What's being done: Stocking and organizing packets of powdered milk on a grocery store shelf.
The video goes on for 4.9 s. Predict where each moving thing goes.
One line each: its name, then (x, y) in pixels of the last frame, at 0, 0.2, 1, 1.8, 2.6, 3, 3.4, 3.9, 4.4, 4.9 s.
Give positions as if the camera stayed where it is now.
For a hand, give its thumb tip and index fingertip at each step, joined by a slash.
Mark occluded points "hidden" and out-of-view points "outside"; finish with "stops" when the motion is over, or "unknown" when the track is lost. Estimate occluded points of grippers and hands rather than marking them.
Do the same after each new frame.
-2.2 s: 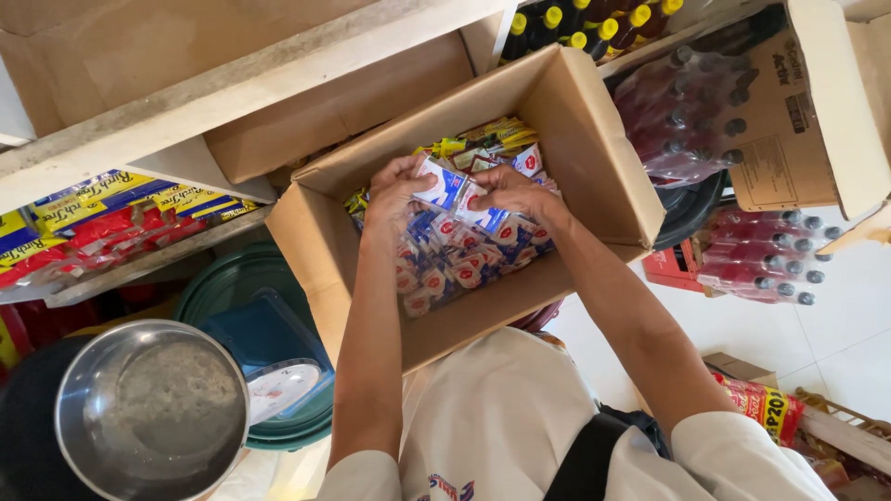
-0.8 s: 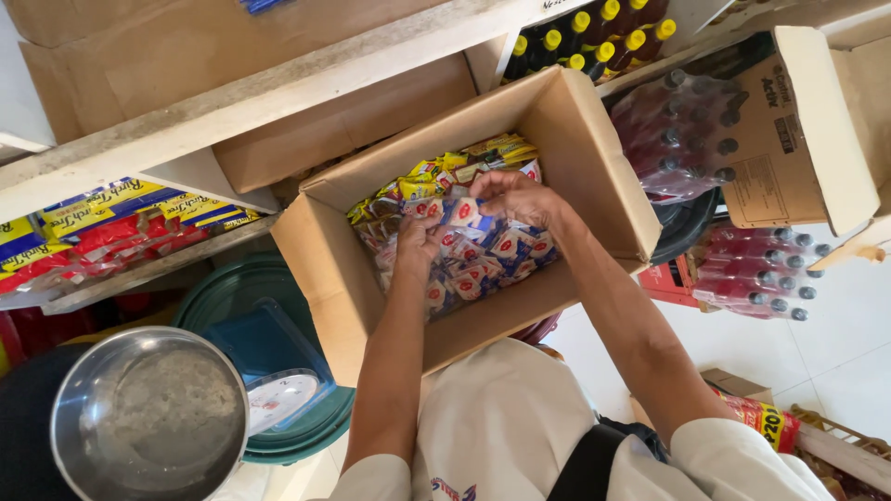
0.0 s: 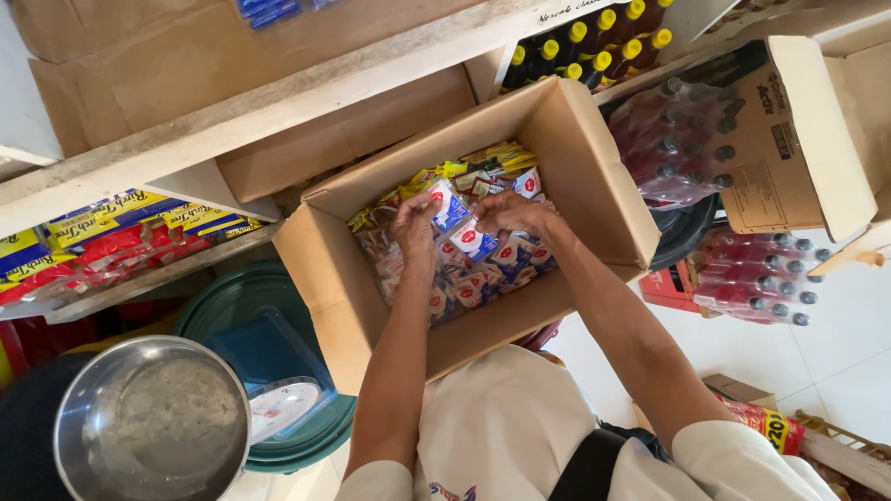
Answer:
blue and white twin milk sachet: (458, 223) (455, 219) (469, 210) (406, 153) outside outside outside stops
left hand: (438, 203)/(427, 195) (443, 202)/(432, 197) (462, 215)/(450, 178) (396, 168)/(381, 120) outside outside outside outside outside outside
right hand: (478, 230)/(474, 223) (471, 226)/(468, 222) (476, 206)/(468, 194) (469, 216)/(461, 219) (416, 142)/(408, 125) (375, 6)/outside (378, 1)/outside (379, 7)/(373, 0) (381, 11)/(375, 6) (384, 27)/(382, 38)

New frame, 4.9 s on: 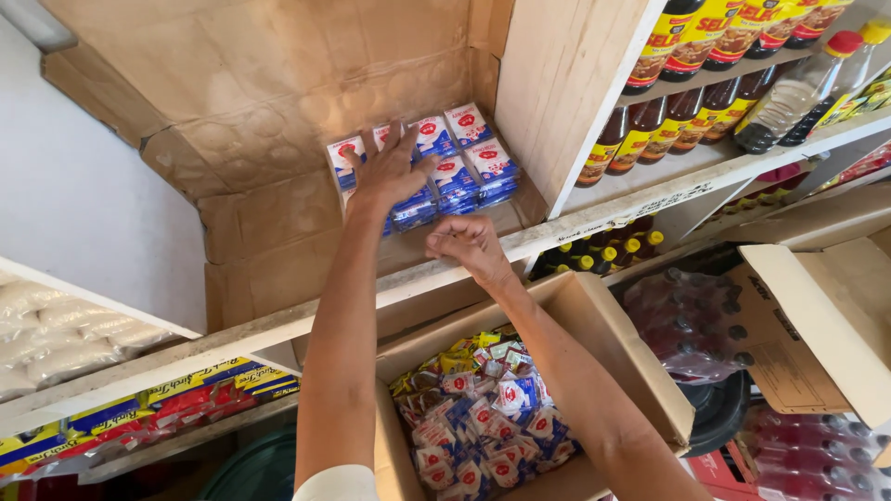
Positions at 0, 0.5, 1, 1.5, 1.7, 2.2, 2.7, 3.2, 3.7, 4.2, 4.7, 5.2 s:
blue and white twin milk sachet: hidden hidden hidden hidden hidden hidden hidden hidden (476, 387) (483, 368) (481, 366) (480, 361)
left hand: (436, 161)/(410, 125) (463, 188)/(443, 147) (322, 217)/(302, 189) (411, 328)/(391, 300) (473, 349)/(465, 325) (456, 363)/(454, 355) (440, 398)/(438, 393) (438, 397)/(438, 395) (461, 387)/(467, 386) (458, 344)/(451, 337) (461, 358)/(462, 355) (473, 366)/(463, 349)
right hand: (433, 239)/(431, 244) (431, 241)/(438, 258) (457, 280)/(448, 285) (517, 349)/(510, 344) (521, 338)/(515, 338) (510, 333)/(508, 342) (498, 341)/(508, 350) (493, 369)/(493, 362) (501, 401)/(483, 374) (494, 374)/(486, 366) (502, 374)/(488, 349) (505, 375)/(493, 366)

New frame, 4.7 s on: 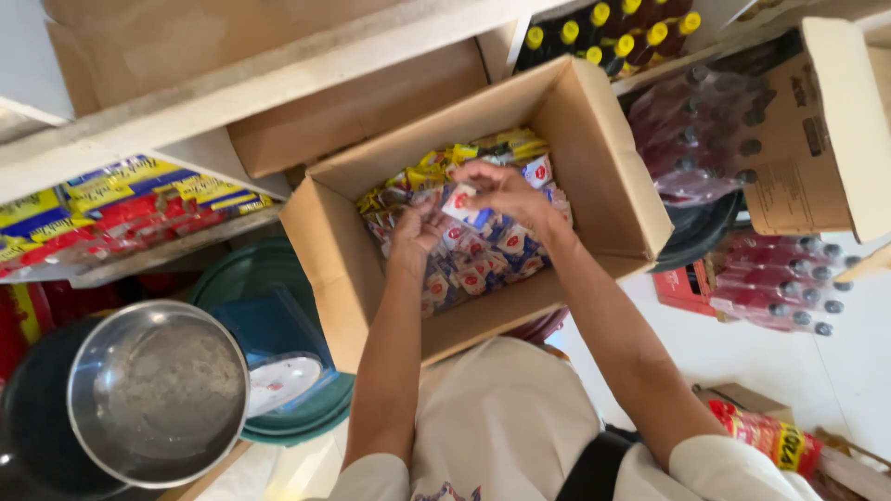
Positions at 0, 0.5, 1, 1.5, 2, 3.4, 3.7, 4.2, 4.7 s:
blue and white twin milk sachet: (452, 205) (449, 198) (448, 193) (442, 175) (421, 155) outside outside outside outside
left hand: (433, 196)/(435, 193) (444, 205)/(435, 186) (441, 197)/(428, 175) (438, 184)/(424, 154) (419, 172)/(403, 139) outside outside outside outside
right hand: (469, 212)/(456, 183) (470, 213)/(458, 202) (467, 209)/(470, 207) (470, 212)/(470, 209) (470, 204)/(467, 210) outside outside outside outside

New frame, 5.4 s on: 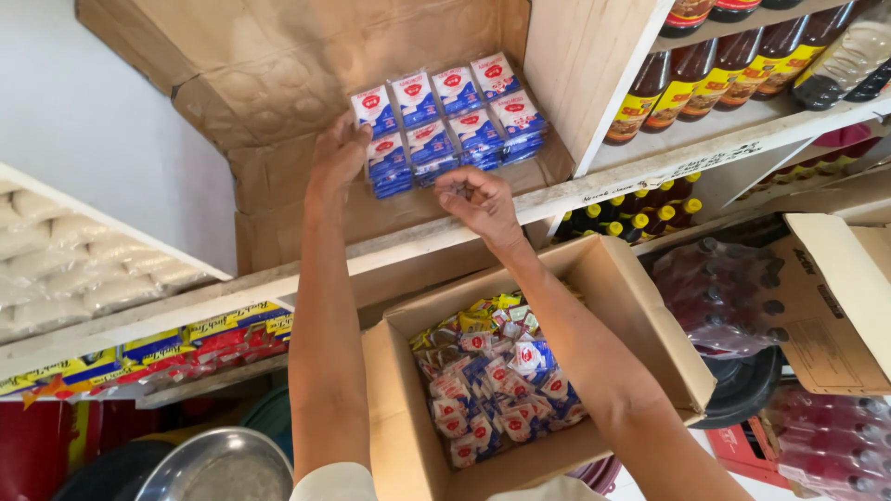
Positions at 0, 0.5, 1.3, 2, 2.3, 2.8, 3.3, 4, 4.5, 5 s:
left hand: (368, 128)/(364, 114) (358, 147)/(339, 146) (488, 314)/(487, 285) (517, 359)/(517, 355) (536, 378)/(519, 349) (527, 382)/(514, 354) (513, 358)/(505, 352) (504, 341)/(498, 341) (510, 343)/(497, 340) (502, 339)/(497, 333)
right hand: (444, 198)/(440, 188) (511, 283)/(505, 279) (553, 303)/(544, 312) (557, 353)/(548, 341) (557, 354)/(547, 338) (560, 352)/(562, 339) (557, 345)/(554, 338) (536, 343)/(535, 336) (534, 348)/(534, 345) (534, 359)/(531, 351)

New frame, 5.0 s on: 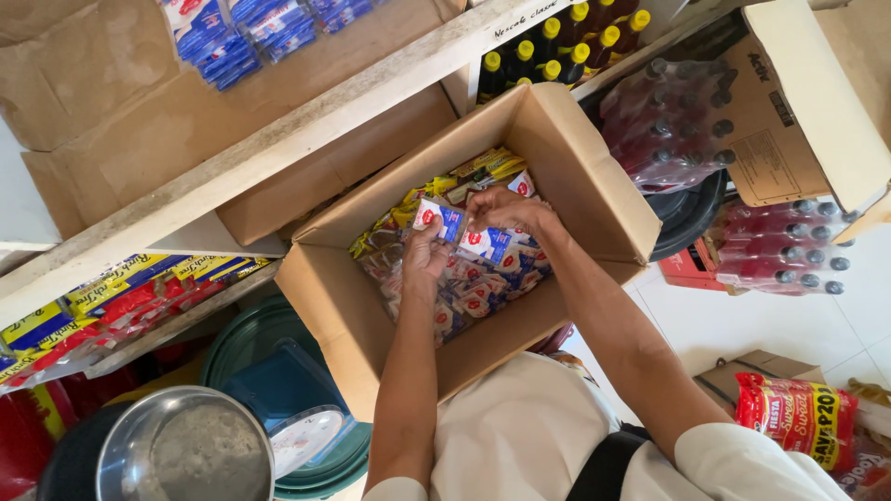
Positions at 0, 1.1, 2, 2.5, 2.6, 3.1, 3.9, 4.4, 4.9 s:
blue and white twin milk sachet: (462, 231) (461, 230) (458, 217) (458, 211) (456, 213) (451, 220) (456, 222) (403, 200) outside
left hand: (437, 217)/(434, 211) (442, 219)/(436, 212) (450, 217)/(440, 213) (445, 212)/(444, 211) (440, 211)/(440, 207) (440, 213)/(435, 208) (448, 225)/(436, 212) (398, 214)/(330, 187) (210, 17)/outside
right hand: (470, 232)/(466, 224) (465, 237)/(475, 232) (464, 220)/(467, 217) (464, 205)/(465, 204) (460, 207)/(462, 208) (460, 228)/(466, 228) (464, 222)/(462, 220) (433, 217)/(427, 214) (337, 55)/(333, 49)

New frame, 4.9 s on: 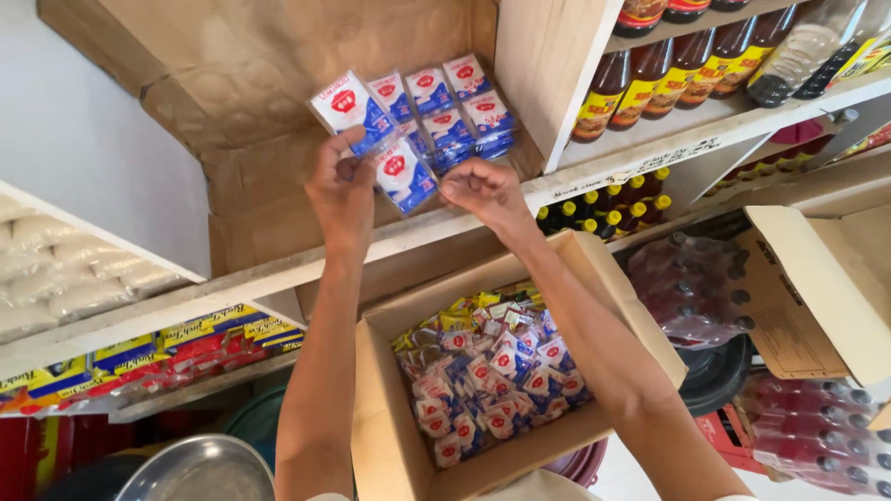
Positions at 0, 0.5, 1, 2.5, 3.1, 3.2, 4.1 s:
blue and white twin milk sachet: (377, 143) (376, 93) (369, 74) (393, 119) stops
left hand: (372, 159)/(360, 132) (373, 104)/(366, 71) (360, 86)/(353, 46) (417, 125)/(415, 110) (336, 109)/(323, 85) (341, 123)/(333, 101) (416, 162)/(406, 130)

